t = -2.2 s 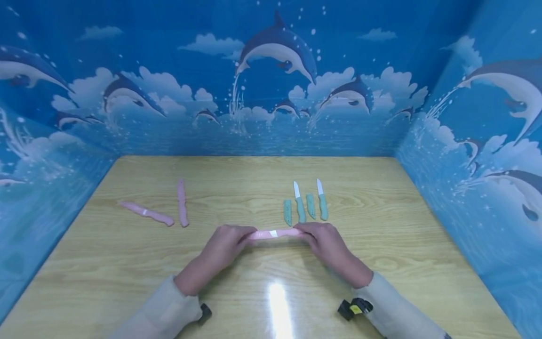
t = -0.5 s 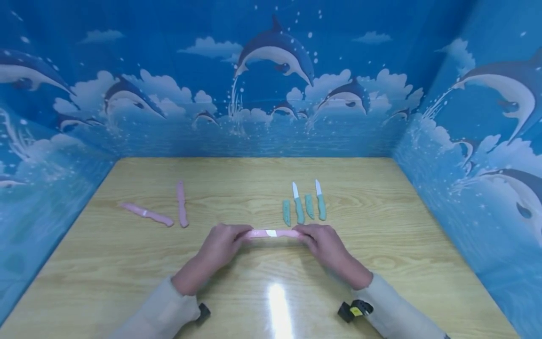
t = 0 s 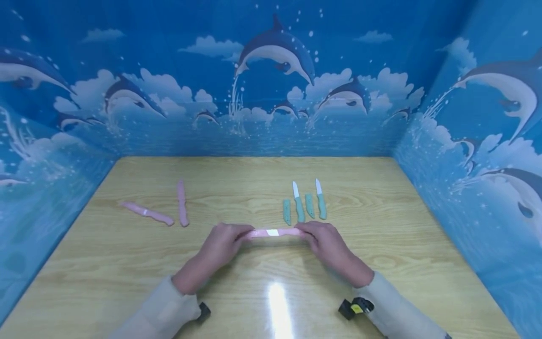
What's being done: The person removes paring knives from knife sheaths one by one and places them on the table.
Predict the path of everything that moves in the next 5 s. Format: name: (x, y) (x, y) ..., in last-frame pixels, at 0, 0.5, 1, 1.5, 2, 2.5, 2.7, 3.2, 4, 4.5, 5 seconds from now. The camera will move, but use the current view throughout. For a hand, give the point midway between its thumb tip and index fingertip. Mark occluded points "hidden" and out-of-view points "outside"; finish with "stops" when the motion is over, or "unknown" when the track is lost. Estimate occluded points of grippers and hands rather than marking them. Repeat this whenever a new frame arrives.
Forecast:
pink paring knife: (282, 232) (282, 231) (282, 230) (283, 229) (284, 228) (285, 227) (287, 228) (296, 226) stops
pink knife sheath: (254, 234) (253, 232) (253, 231) (252, 230) (251, 229) (250, 228) (249, 230) (248, 228) (243, 224) (238, 219) (238, 219)
left hand: (250, 235) (250, 234) (250, 231) (249, 231) (248, 231) (247, 231) (245, 231) (243, 230) (242, 231) (238, 227) (237, 229)
right hand: (297, 231) (297, 231) (298, 229) (299, 229) (300, 229) (302, 228) (304, 228) (311, 227) stops

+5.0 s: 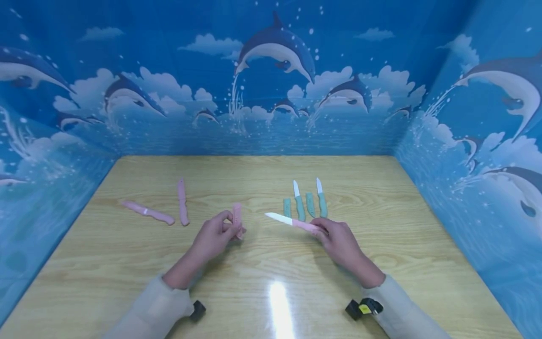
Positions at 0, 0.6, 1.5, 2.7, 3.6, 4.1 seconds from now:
pink paring knife: (296, 222) (315, 211) (305, 216) (282, 195) (272, 204) (275, 204)
pink knife sheath: (238, 218) (238, 219) (241, 219) (260, 202) (263, 209) (264, 209)
left hand: (237, 228) (238, 229) (241, 226) (257, 199) stops
right hand: (310, 229) (307, 227) (299, 231) (280, 208) (274, 211) (273, 206)

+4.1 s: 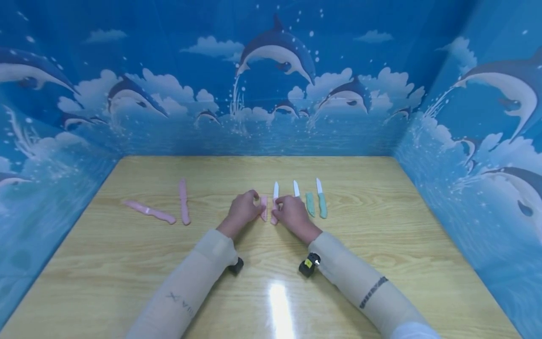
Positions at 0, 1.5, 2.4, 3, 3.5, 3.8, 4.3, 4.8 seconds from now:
left hand: (260, 202) (256, 202) (249, 199) (241, 195) (233, 197) (227, 196) (208, 189) (185, 185)
right hand: (273, 206) (277, 217) (273, 214) (254, 215) (242, 218) (234, 221) (211, 224) (194, 223)

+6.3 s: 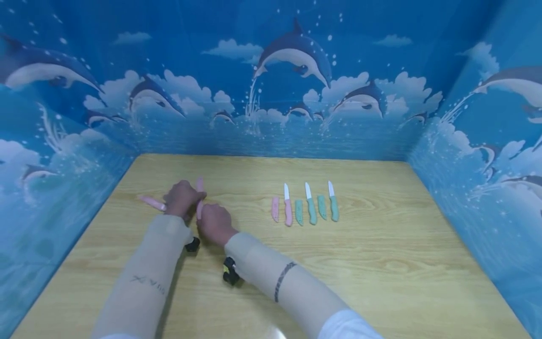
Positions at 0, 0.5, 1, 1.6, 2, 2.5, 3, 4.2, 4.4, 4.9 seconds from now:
pink paring knife: (200, 203) (212, 200) (228, 201) (251, 210) (266, 220) (277, 221) stops
pink knife sheath: (200, 186) (211, 181) (223, 180) (234, 194) (245, 213) (255, 221) (257, 220) (260, 220) stops
left hand: (198, 197) (210, 189) (223, 191) (229, 198) (241, 214) (248, 222) (248, 220) (254, 213) (258, 215) (258, 220)
right hand: (201, 221) (213, 223) (235, 228) (271, 228) (294, 230) (303, 220) stops

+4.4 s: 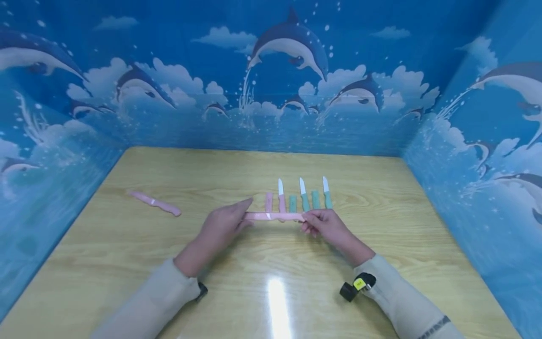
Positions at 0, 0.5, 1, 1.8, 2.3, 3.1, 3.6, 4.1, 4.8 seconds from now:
pink paring knife: (274, 216) (273, 215) (272, 213) (273, 214) (277, 216) (278, 216) (279, 216) (281, 215) (285, 216)
right hand: (301, 219) (300, 217) (297, 199) (281, 214) (284, 216) (285, 215) (286, 215) (289, 215) (292, 216)

